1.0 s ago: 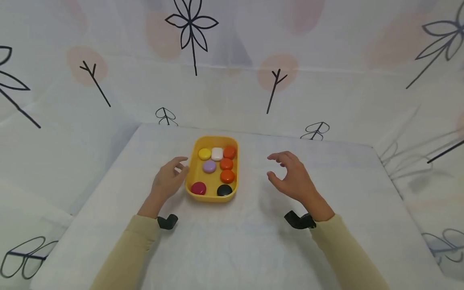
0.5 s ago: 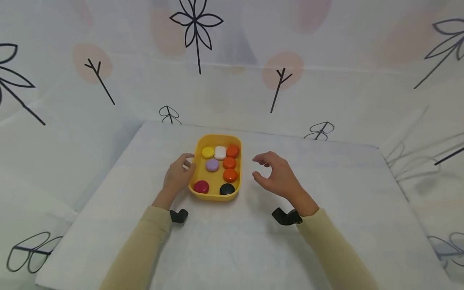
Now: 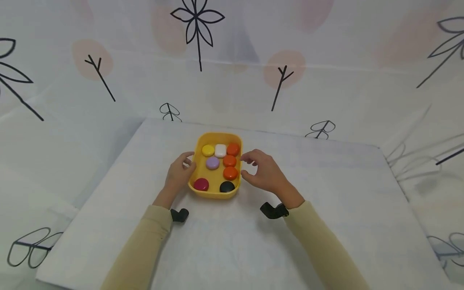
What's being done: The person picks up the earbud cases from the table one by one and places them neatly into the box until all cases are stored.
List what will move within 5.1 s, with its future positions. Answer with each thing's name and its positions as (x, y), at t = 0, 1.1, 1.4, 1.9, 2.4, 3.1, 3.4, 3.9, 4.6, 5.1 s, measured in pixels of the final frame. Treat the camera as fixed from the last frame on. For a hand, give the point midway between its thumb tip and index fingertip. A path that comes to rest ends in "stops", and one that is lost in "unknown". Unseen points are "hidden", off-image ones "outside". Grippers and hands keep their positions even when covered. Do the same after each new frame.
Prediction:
right hand: (248, 166) (233, 170) (233, 171) (234, 172) (234, 173) (233, 173) (232, 174) (233, 174) (230, 173) (229, 171)

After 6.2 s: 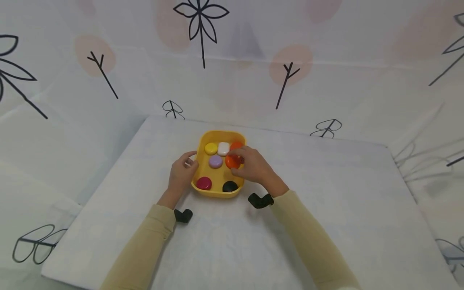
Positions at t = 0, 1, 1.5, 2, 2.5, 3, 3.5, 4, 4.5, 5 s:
round orange earbud case: (233, 161) (237, 159) (249, 157) (257, 161) (262, 164) (267, 167) (269, 170) stops
right hand: (236, 164) (241, 161) (253, 158) (260, 161) (265, 165) (269, 168) (272, 171) (272, 173) (262, 168) (248, 170)

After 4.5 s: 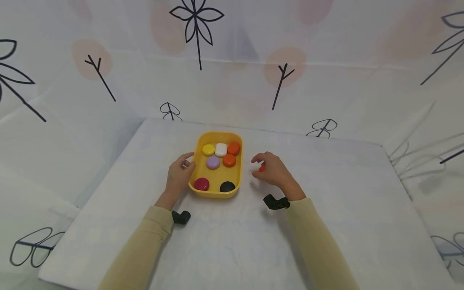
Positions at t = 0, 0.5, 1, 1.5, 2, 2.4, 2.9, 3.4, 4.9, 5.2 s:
round black earbud case: (228, 187) (228, 187) (228, 187) (228, 187) (228, 187) (228, 187) (225, 187) (224, 186) (222, 181) (221, 177)
right hand: (259, 168) (245, 170) (232, 176) (226, 186) (225, 187) (226, 188) (228, 189) (230, 188) (225, 185) (223, 181)

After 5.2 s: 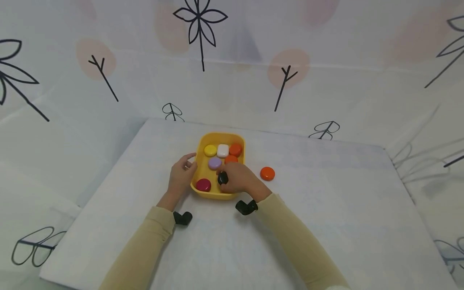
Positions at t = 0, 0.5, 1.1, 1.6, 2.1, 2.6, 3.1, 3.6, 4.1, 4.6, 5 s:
round black earbud case: (223, 178) (225, 172) (230, 169) (235, 169) (241, 167) (246, 166) (253, 166) (261, 167) (268, 167) (277, 166) (282, 169)
right hand: (225, 182) (226, 174) (231, 170) (236, 171) (242, 168) (248, 167) (255, 167) (263, 167) (270, 168) (280, 166) (286, 169)

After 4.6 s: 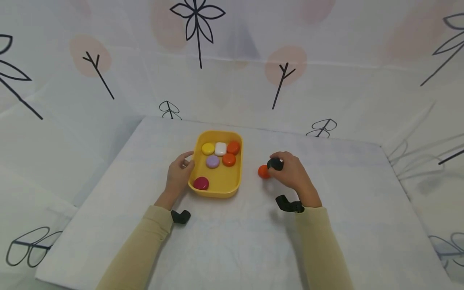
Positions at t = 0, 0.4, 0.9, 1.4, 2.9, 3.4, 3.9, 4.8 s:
round black earbud case: (276, 164) (281, 167) (281, 168) (282, 170) hidden hidden hidden (282, 171)
right hand: (278, 164) (284, 167) (284, 169) (286, 170) (272, 158) (266, 158) (258, 158) (239, 167)

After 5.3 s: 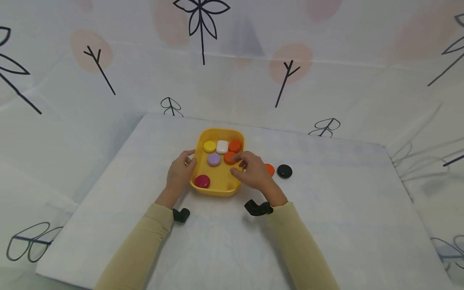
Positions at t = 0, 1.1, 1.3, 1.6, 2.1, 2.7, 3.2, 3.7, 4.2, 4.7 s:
right hand: (238, 166) (221, 174) (219, 174) (218, 176) (215, 179) stops

